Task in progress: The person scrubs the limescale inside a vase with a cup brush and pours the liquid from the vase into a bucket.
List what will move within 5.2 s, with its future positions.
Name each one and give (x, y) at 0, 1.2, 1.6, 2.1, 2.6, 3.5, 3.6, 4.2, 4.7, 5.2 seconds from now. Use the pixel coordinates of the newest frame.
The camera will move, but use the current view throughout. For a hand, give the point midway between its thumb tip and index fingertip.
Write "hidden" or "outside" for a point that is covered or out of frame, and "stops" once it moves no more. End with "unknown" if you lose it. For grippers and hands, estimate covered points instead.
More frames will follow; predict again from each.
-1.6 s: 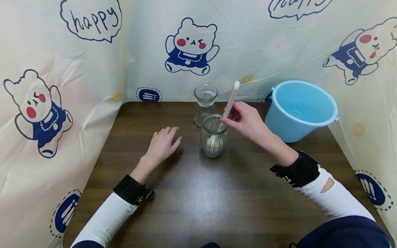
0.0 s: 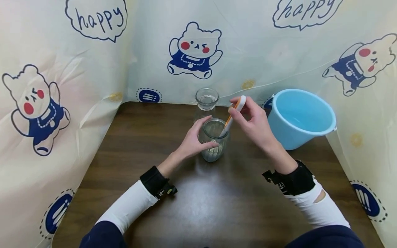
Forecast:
white and orange cup brush: (228, 123) (239, 127) (232, 127) (231, 126) (231, 118) (226, 119) (229, 114) (230, 111) (232, 108) (213, 126)
right hand: (225, 106) (257, 112) (240, 112) (238, 112) (240, 105) (230, 103) (235, 97) (241, 89) (241, 82) (199, 110)

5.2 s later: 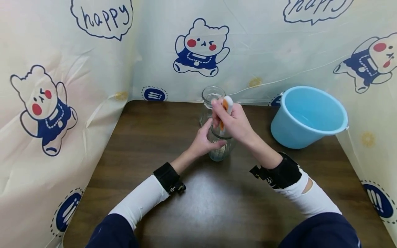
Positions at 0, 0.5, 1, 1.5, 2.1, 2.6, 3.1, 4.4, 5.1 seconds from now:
white and orange cup brush: (222, 126) (225, 128) (234, 121) (239, 112) (232, 121) (234, 120) (238, 115) stops
right hand: (208, 110) (223, 117) (230, 98) (238, 89) (224, 100) (229, 101) (236, 95) (239, 93) (235, 95)

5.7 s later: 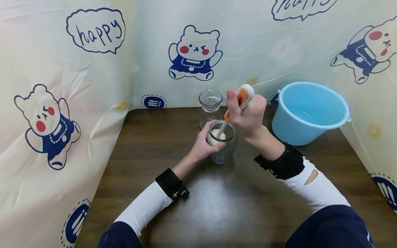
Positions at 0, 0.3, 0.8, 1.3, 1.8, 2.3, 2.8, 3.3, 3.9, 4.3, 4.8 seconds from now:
white and orange cup brush: (228, 118) (238, 111) (242, 106) (237, 105) (236, 103) (236, 104) (236, 108) (236, 110) (238, 112) (230, 125) (227, 129)
right hand: (226, 95) (239, 85) (245, 78) (235, 77) (230, 74) (230, 77) (228, 83) (224, 89) (229, 90) (225, 104) (220, 111)

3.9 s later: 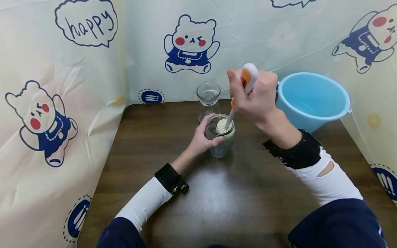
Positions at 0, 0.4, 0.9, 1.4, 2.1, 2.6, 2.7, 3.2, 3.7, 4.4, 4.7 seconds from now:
white and orange cup brush: (234, 106) (227, 120) (224, 123) (225, 117) (225, 113) (228, 112) (232, 106) (230, 108) (228, 108) (232, 102) (228, 108)
right hand: (224, 84) (222, 98) (217, 105) (215, 97) (215, 92) (220, 88) (226, 81) (225, 83) (228, 82) (229, 79) (222, 86)

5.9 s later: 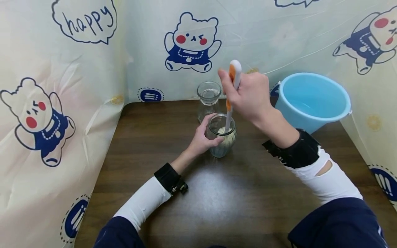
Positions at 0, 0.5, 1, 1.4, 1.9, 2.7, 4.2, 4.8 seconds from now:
right hand: (220, 84) (219, 86) (222, 85) (226, 84) (229, 81) (231, 78) (218, 88) (224, 80)

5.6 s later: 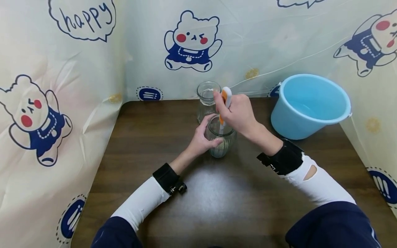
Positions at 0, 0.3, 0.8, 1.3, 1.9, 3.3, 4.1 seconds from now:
white and orange cup brush: (222, 121) (228, 116) (236, 107) (236, 100) (227, 107) (222, 126) (245, 106)
right hand: (213, 103) (220, 96) (231, 78) (240, 69) (215, 84) (212, 112) (249, 78)

